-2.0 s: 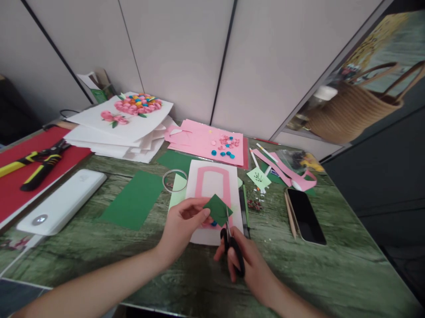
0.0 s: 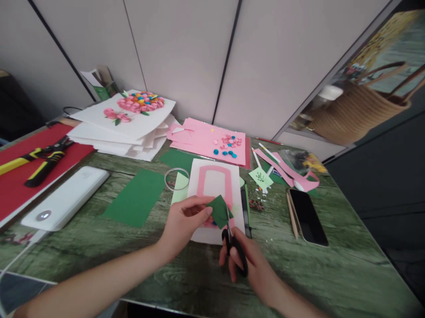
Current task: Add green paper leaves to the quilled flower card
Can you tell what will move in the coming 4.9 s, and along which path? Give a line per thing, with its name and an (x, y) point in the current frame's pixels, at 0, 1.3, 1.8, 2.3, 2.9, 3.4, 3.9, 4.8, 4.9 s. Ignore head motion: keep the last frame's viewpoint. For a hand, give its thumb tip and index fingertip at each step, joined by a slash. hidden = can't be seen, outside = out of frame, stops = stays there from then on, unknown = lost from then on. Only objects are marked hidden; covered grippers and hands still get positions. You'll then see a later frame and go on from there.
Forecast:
left hand: (212, 209)/(214, 201) (209, 203)/(207, 201) (210, 205)/(206, 193) (218, 217)/(215, 199) (219, 219)/(217, 201) (215, 215)/(214, 199) (213, 212)/(215, 198) (216, 216)/(221, 202) (215, 216)/(220, 202)
right hand: (230, 245)/(224, 247) (227, 245)/(229, 255) (227, 243)/(228, 253) (228, 243)/(225, 245) (229, 242)/(227, 247) (228, 242)/(227, 248) (227, 241)/(229, 250) (230, 241)/(231, 246) (230, 239)/(230, 246)

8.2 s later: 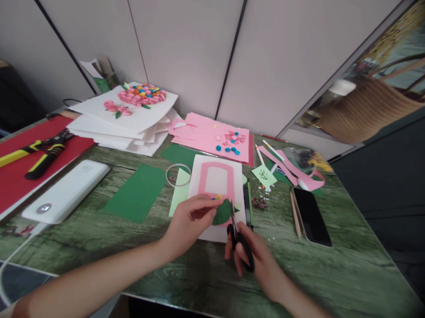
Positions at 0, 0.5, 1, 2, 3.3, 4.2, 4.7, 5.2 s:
black-handled scissors: (236, 232) (234, 234) (228, 237) (230, 242) (231, 239) (228, 238) stops
green paper leaf piece: (222, 211) (220, 211) (215, 209) (216, 210) (214, 203) stops
left hand: (216, 210)/(227, 204) (213, 206)/(224, 200) (212, 198)/(216, 193) (220, 213)/(215, 220) (219, 208)/(218, 213) (218, 210)/(216, 211) (220, 215)/(218, 218) (220, 214)/(218, 217)
right hand: (235, 241)/(228, 241) (232, 241)/(228, 246) (227, 247)/(228, 254) (229, 251)/(222, 249) (226, 247)/(231, 254) (222, 247)/(229, 254) (220, 248)/(225, 251) (221, 248)/(224, 254)

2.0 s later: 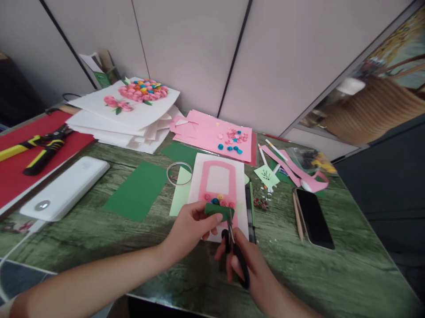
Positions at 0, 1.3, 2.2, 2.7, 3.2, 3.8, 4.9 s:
left hand: (222, 214)/(217, 221) (221, 209)/(220, 214) (221, 211)/(218, 212) (223, 216)/(220, 219) (222, 215)/(220, 218) (220, 217)/(222, 219) (224, 219)/(216, 224)
right hand: (232, 254)/(224, 251) (229, 249)/(233, 257) (224, 249)/(231, 256) (223, 251)/(226, 253) (223, 250)/(226, 255) (224, 254)/(231, 261) (224, 251)/(225, 252)

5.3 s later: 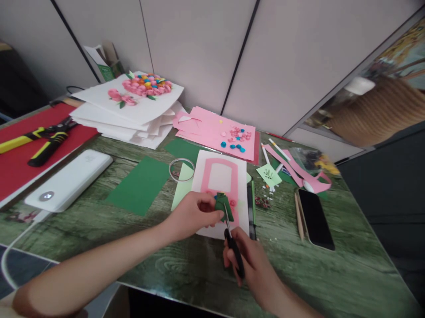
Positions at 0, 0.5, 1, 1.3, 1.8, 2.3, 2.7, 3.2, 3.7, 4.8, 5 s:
right hand: (225, 245)/(227, 250) (225, 243)/(228, 249) (225, 246)/(227, 248) (225, 246)/(228, 249) (228, 246)/(231, 253) (229, 243)/(232, 253) (232, 245)/(236, 252) stops

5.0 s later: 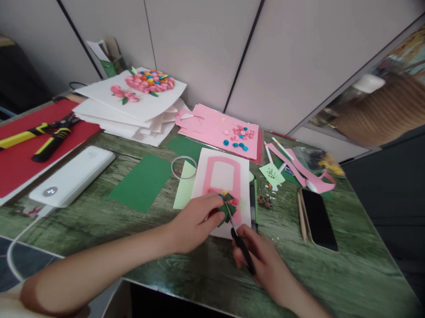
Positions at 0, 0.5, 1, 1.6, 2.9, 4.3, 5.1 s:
black-handled scissors: (238, 238) (238, 236) (238, 235) (268, 202) (279, 199) stops
green paper leaf piece: (224, 210) (224, 209) (222, 209) (224, 210) (215, 194) (223, 207) (233, 224)
green paper offcut: hidden hidden hidden (227, 220) (225, 214) (274, 186) (274, 185)
left hand: (224, 213)/(217, 223) (225, 212)/(219, 221) (223, 212)/(217, 221) (227, 211)/(214, 218) (219, 193)/(214, 198) (228, 208)/(224, 216) (236, 226)/(230, 231)
right hand: (232, 245)/(239, 252) (232, 244)/(241, 252) (234, 246)/(245, 253) (267, 210)/(272, 207) (224, 228)/(223, 224) (284, 192)/(286, 185) (238, 223)/(241, 228)

